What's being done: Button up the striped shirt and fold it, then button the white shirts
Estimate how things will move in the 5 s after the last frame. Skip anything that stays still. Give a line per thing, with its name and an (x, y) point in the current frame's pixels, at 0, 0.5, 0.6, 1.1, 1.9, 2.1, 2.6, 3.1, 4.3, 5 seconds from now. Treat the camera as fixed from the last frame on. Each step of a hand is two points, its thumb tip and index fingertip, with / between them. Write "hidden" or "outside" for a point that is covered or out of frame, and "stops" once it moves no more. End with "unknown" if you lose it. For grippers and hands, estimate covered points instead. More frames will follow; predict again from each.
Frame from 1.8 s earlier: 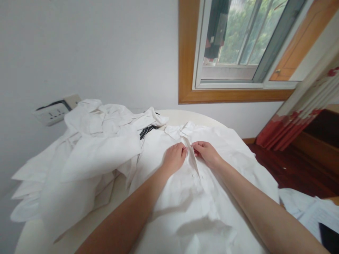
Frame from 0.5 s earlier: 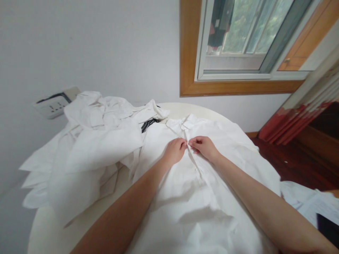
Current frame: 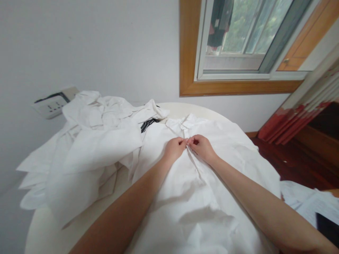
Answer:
white button-up shirt: (204, 195) (203, 194) (203, 194) (203, 194) (203, 193) (203, 193) (203, 192) (200, 186) (195, 184) (195, 183)
left hand: (187, 139)/(185, 148) (185, 140)/(186, 146) (185, 140)/(186, 146) (185, 141)/(187, 145) (186, 144)/(187, 146) (182, 140)/(183, 138) (179, 141)/(178, 134) (176, 138)/(176, 131) (174, 142)/(177, 138) (180, 151)/(182, 143)
right hand: (190, 143)/(190, 145) (189, 141)/(190, 145) (189, 140)/(191, 146) (189, 139)/(190, 145) (189, 138)/(193, 147) (191, 138)/(192, 146) (191, 144)/(191, 135) (188, 140)/(186, 133) (190, 139)/(188, 132) (192, 151)/(189, 143)

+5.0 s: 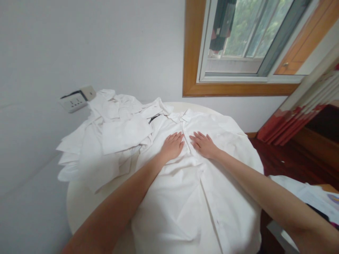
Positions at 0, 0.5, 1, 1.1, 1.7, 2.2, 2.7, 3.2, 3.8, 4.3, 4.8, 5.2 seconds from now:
left hand: (183, 142)/(184, 136) (181, 141)/(183, 140) (184, 146)/(188, 146) (185, 146)/(188, 146) (188, 148)/(188, 147) (189, 147)/(188, 147) (189, 147)/(187, 147) (188, 147)/(187, 151) (188, 145)/(188, 149) (187, 145)/(188, 148) stops
right hand: (193, 142)/(190, 136) (193, 139)/(191, 135) (191, 147)/(192, 148) (192, 147)/(192, 148) (190, 142)/(191, 145) (191, 148)/(191, 149) (193, 147)/(194, 147) (192, 144)/(195, 145) (191, 146)/(192, 146) stops

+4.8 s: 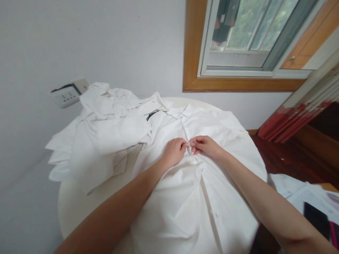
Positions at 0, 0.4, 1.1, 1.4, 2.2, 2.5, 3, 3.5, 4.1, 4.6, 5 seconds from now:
right hand: (190, 145)/(189, 145) (188, 146)/(190, 146) (189, 147)/(189, 148) (189, 147)/(188, 148) (190, 146)/(189, 146) (190, 147)/(190, 146) (190, 147)/(190, 147) (190, 148)/(190, 147) (190, 142)/(192, 149) (189, 142)/(192, 148) (192, 138)/(190, 143)

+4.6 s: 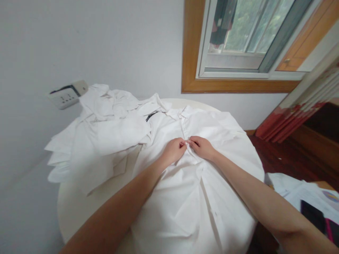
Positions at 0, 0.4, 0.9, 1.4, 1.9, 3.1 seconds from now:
left hand: (185, 145)/(186, 148) (184, 144)/(185, 144) (183, 145)/(184, 136) (181, 145)/(178, 134) (195, 157)/(195, 152) (175, 164)/(178, 153)
right hand: (188, 142)/(192, 147) (192, 138)/(190, 143) (191, 143)/(192, 133) (193, 145)/(193, 134) (191, 139)/(192, 130) (208, 174)/(218, 178)

